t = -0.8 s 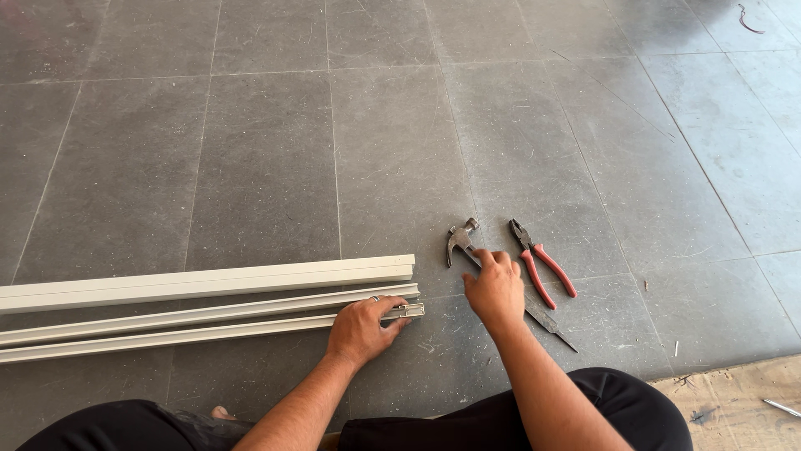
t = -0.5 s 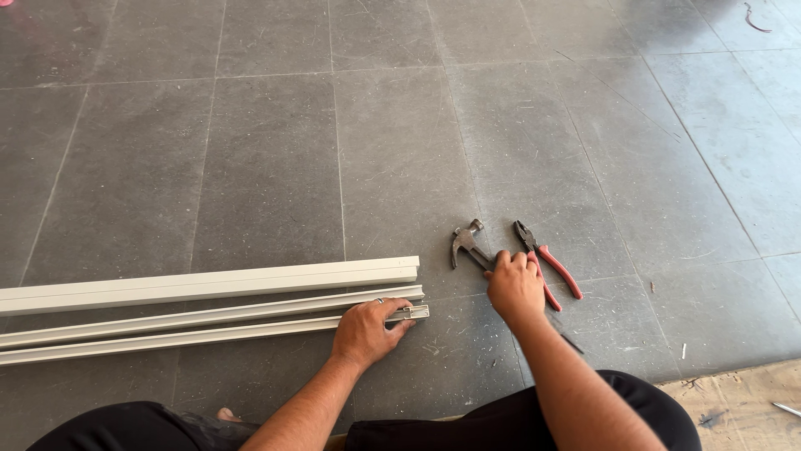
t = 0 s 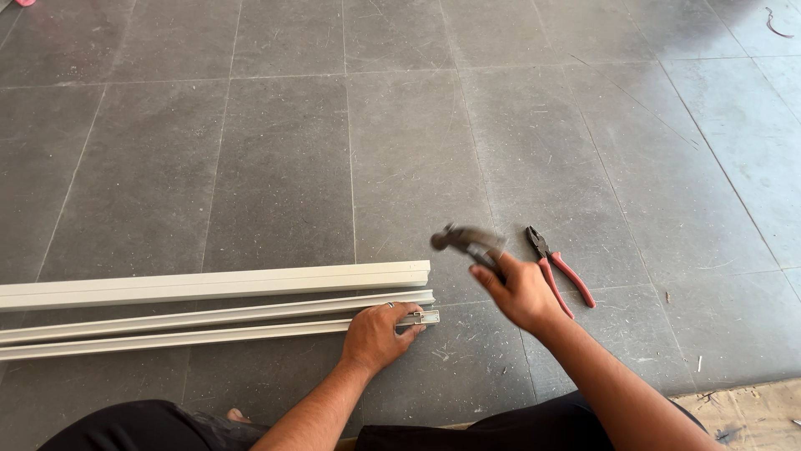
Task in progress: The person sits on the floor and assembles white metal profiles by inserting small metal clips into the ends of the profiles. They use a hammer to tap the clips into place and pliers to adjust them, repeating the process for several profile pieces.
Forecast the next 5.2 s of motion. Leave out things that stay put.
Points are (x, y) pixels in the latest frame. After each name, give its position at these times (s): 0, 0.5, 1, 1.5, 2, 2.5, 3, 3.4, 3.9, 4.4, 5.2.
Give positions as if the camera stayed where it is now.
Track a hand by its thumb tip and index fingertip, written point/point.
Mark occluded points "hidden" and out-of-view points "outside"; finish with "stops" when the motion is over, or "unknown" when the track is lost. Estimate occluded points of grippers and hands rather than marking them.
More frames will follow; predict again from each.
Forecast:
claw hammer with black handle: (498, 267) (489, 322) (485, 267) (481, 278) (478, 291) (459, 300) (458, 305) (462, 307) (468, 302) (459, 300) (476, 298)
white metal channel profile: (220, 333) (223, 336) (230, 336) (239, 340) stops
small metal clip: (417, 318) (415, 319) (420, 322) (426, 325) (406, 302) (415, 295) (414, 294) (416, 295) (415, 296) (416, 295) (411, 291)
left hand: (423, 332)/(416, 313) (420, 332)/(411, 312) (426, 333)/(420, 313) (430, 331)/(425, 315) (417, 309)/(407, 293) (409, 303)/(399, 291) (407, 305)/(399, 288) (408, 305)/(400, 290) (410, 305)/(401, 290) (408, 307)/(399, 290) (414, 303)/(404, 286)
right hand: (475, 273)/(487, 280) (458, 321)/(469, 318) (464, 261)/(478, 284) (458, 270)/(474, 289) (449, 290)/(460, 294) (435, 303)/(440, 299) (433, 302)/(439, 302) (435, 303)/(440, 306) (441, 296)/(443, 292) (437, 303)/(443, 302) (446, 293)/(450, 286)

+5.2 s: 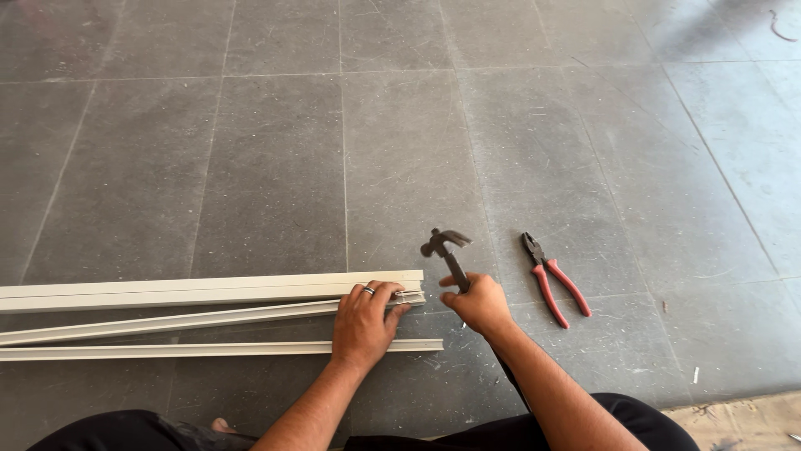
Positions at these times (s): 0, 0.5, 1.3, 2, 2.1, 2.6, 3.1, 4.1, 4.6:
claw hammer with black handle: (472, 301) (459, 312) (469, 306) (478, 302) (478, 302) (486, 293) (494, 326) (506, 298) (506, 298)
white metal channel profile: (213, 318) (215, 319) (222, 321) (228, 322) (228, 322) (228, 319) (222, 323) (210, 329) (229, 321)
small metal clip: (405, 294) (411, 295) (415, 304) (415, 305) (414, 304) (415, 304) (409, 307) (454, 305) (477, 303)
left hand: (408, 306)/(398, 290) (413, 309)/(404, 289) (415, 318)/(407, 299) (414, 319)/(408, 301) (414, 319)/(408, 301) (415, 318)/(409, 300) (416, 318)/(409, 300) (432, 330)/(422, 299) (318, 334)/(316, 296)
right hand: (442, 296)/(446, 289) (426, 307)/(434, 311) (440, 293)/(445, 303) (451, 290)/(448, 294) (451, 290)/(449, 293) (455, 277)/(463, 295) (452, 312)/(468, 316) (436, 302)/(439, 294) (465, 300)/(476, 287)

